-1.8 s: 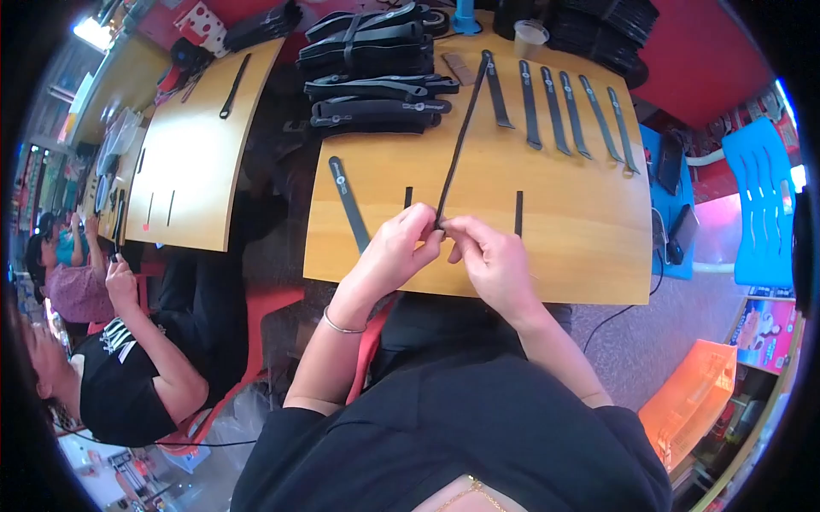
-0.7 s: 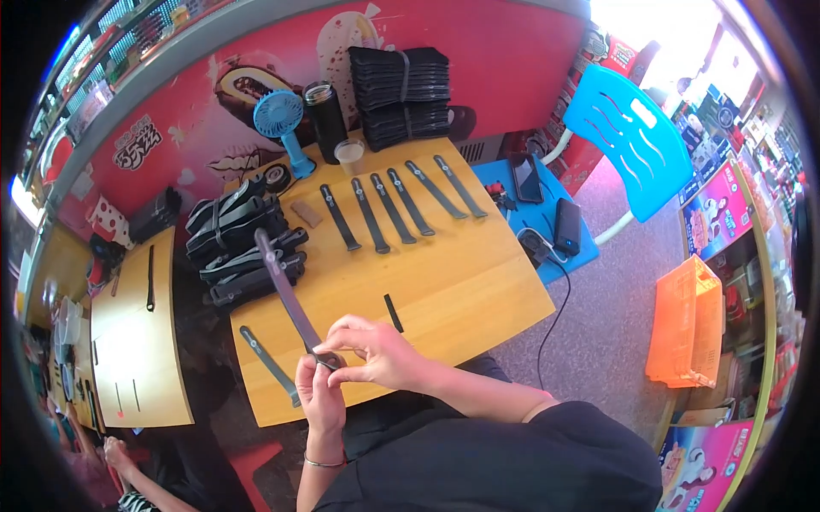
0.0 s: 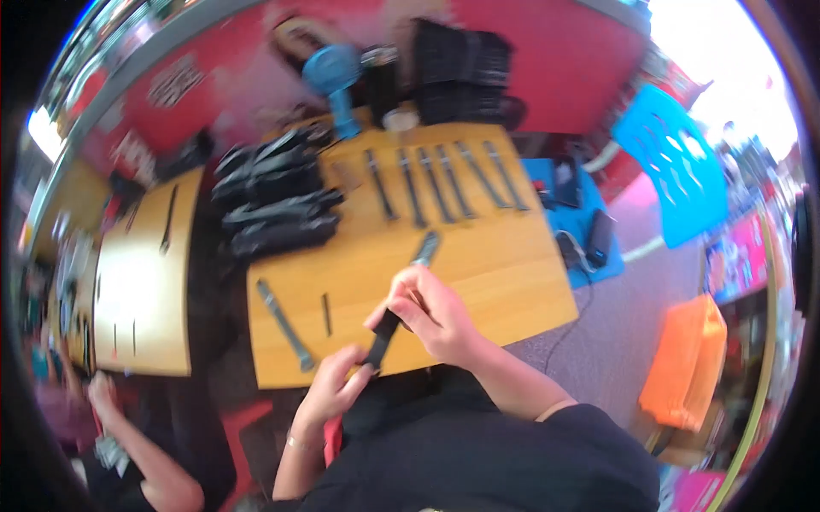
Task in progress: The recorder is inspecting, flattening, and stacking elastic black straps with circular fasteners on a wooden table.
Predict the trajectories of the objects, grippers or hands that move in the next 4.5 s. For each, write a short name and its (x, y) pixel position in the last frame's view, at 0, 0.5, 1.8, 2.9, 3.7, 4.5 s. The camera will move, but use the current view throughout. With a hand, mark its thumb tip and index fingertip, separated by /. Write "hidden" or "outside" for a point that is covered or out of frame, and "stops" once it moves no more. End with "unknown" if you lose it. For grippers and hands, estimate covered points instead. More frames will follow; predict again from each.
black strap with white logo: (400, 302) (343, 298) (501, 273) (476, 291) stops
black strap with white logo: hidden hidden (329, 292) (362, 276) (311, 287) (295, 310)
left hand: (374, 368)/(372, 362) (382, 336)/(393, 325) (326, 303)/(362, 299) (379, 310)/(390, 277) (371, 314)/(359, 289) (390, 326)/(360, 301)
right hand: (392, 299)/(394, 297) (376, 365)/(356, 351) (516, 316)/(505, 301) (415, 339)/(413, 328) (417, 333)/(399, 309) (417, 333)/(395, 308)

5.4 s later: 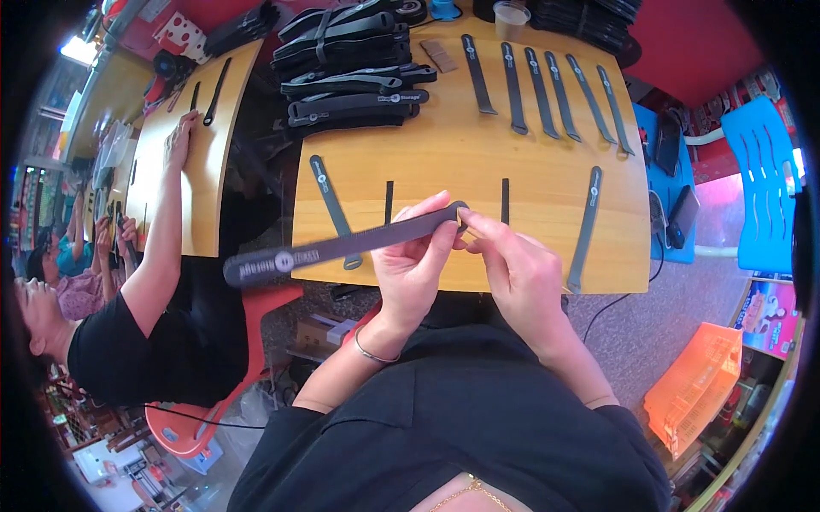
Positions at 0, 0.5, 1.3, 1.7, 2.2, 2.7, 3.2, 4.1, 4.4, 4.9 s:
black strap with white logo: (352, 243) (358, 237) (359, 261) (352, 204) (387, 145) (461, 117) (460, 112) (508, 141) (467, 133) (479, 136)
left hand: (456, 228)/(449, 191) (454, 227)/(454, 195) (452, 227)/(449, 202) (447, 219)/(442, 190) (459, 227)/(451, 214) (458, 222)/(453, 208) (458, 220)/(454, 208) (454, 211)/(428, 193) (461, 216)/(436, 190) (463, 218)/(443, 189)
right hand: (484, 241)/(474, 208) (480, 241)/(472, 211) (471, 241)/(467, 215) (469, 233)/(461, 215) (476, 229)/(470, 215) (472, 225)/(468, 214) (471, 223)/(468, 213) (473, 218)/(470, 210) (477, 220)/(476, 214) (482, 228)/(483, 218)

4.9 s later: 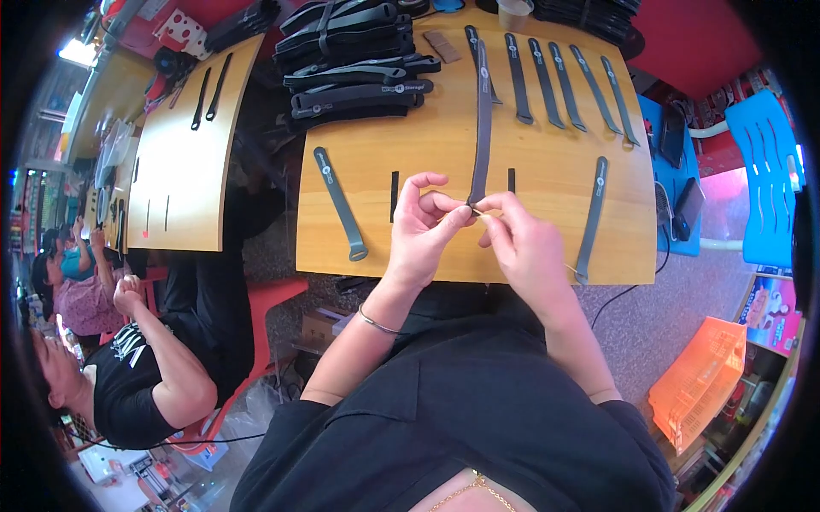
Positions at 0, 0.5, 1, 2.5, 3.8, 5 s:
black strap with white logo: (484, 125) (475, 122) (473, 116) (462, 141) (461, 175) (496, 201)
left hand: (469, 208)/(449, 179) (476, 204)/(450, 173) (469, 205)/(440, 176) (500, 215)/(476, 205) (490, 251)/(477, 270) (495, 243)/(516, 218)
right hand: (489, 217)/(489, 208) (488, 210)/(495, 196) (487, 210)/(490, 200) (497, 210)/(504, 204) (526, 215)/(518, 217) (499, 258)/(501, 235)

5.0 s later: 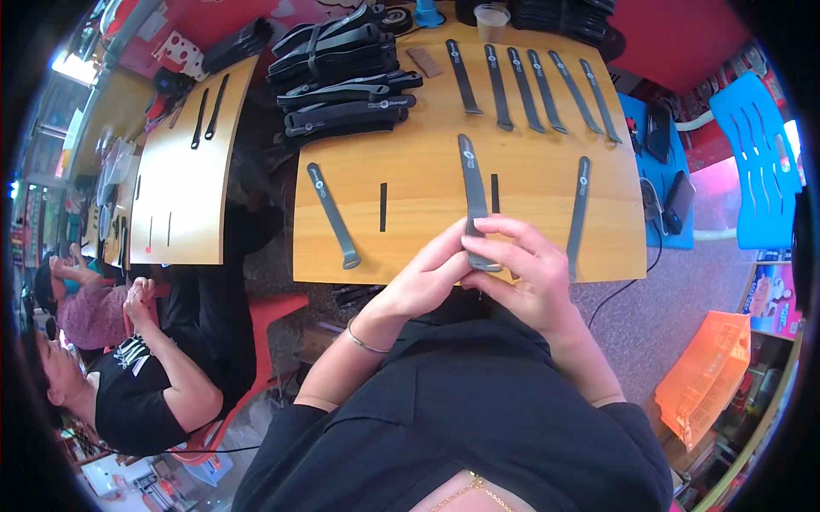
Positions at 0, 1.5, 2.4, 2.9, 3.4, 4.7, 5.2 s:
black strap with white logo: (475, 201) (687, 193) (615, 214) stops
black strap with white logo: (475, 205) (379, 226) (395, 176) (373, 175) (368, 166) (435, 223) (456, 241)
left hand: (477, 245)/(498, 221) (362, 256)/(396, 259) (373, 232)/(401, 226) (359, 227)/(377, 221) (381, 239)/(379, 207) (417, 262)/(443, 259) (406, 243)/(416, 236)
right hand: (480, 258)/(479, 235) (735, 221)/(739, 212) (632, 266)/(636, 241) (639, 126)/(632, 109) (559, 46)/(556, 42) (448, 374)/(427, 371) (505, 250)/(499, 235)

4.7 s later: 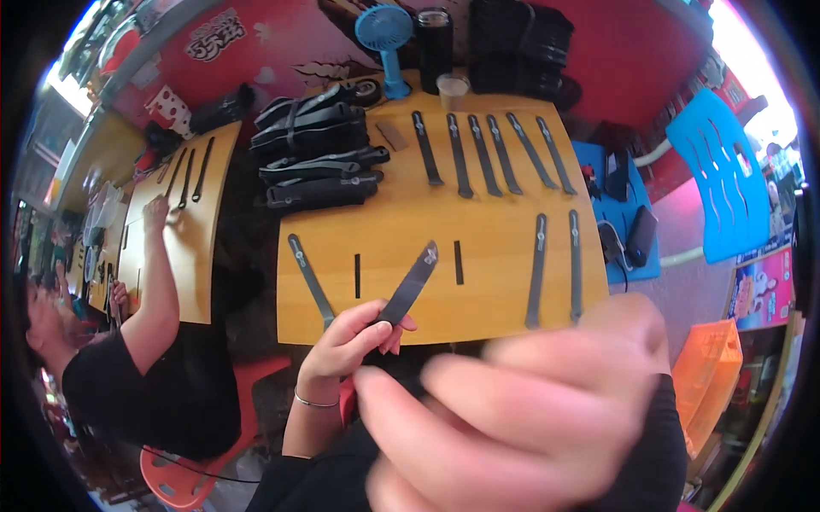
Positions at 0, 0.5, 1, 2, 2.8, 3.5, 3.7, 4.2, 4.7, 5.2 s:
black strap with white logo: (407, 289) (426, 301) (407, 264) (411, 246) stops
left hand: (393, 324)/(415, 320) (384, 305)/(393, 300) (367, 269)/(375, 260) (362, 248)/(362, 240) (360, 249)/(359, 242) (361, 249)/(359, 242) (361, 249)/(359, 242) (361, 250)/(359, 243) (353, 246)/(348, 237) (384, 279)/(378, 250)
right hand: (413, 407)/(393, 401) (472, 309)/(466, 296) (482, 254)/(471, 246) (478, 239)/(482, 230) (476, 241)/(485, 229) (475, 241)/(485, 228) (475, 241)/(485, 228) (476, 245)/(484, 230) (475, 247)/(473, 230) (459, 273)/(456, 246)

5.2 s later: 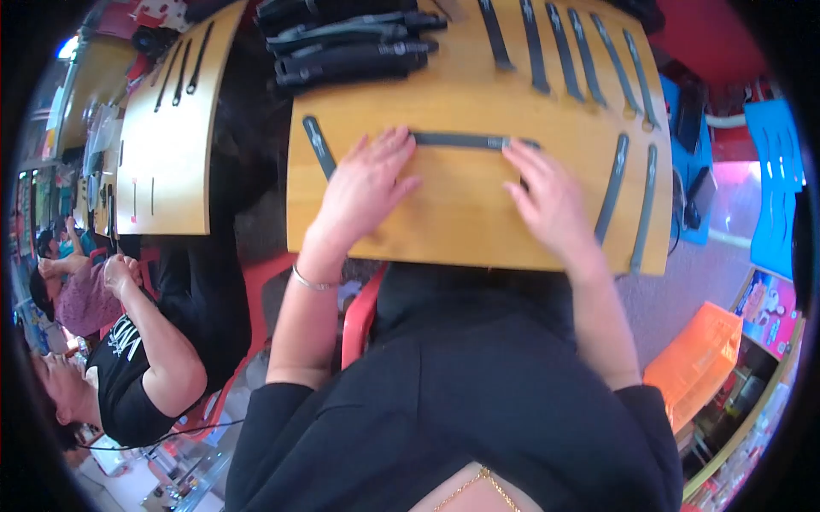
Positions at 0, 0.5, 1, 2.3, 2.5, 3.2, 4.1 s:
black strap with white logo: (611, 189) (611, 189) (611, 189) (594, 211) (585, 211) (456, 173) (455, 160)
left hand: (418, 177)/(412, 140) (288, 511)/(343, 507) outside (558, 247)/(566, 204) (555, 246)/(560, 200) (381, 167)/(393, 153) (380, 148)/(380, 137)
right hand: (514, 181)/(514, 147) (658, 466)/(628, 490) (669, 507)/outside (613, 171)/(621, 148) (621, 188)/(618, 160) (551, 173)/(542, 162) (545, 161)/(550, 155)

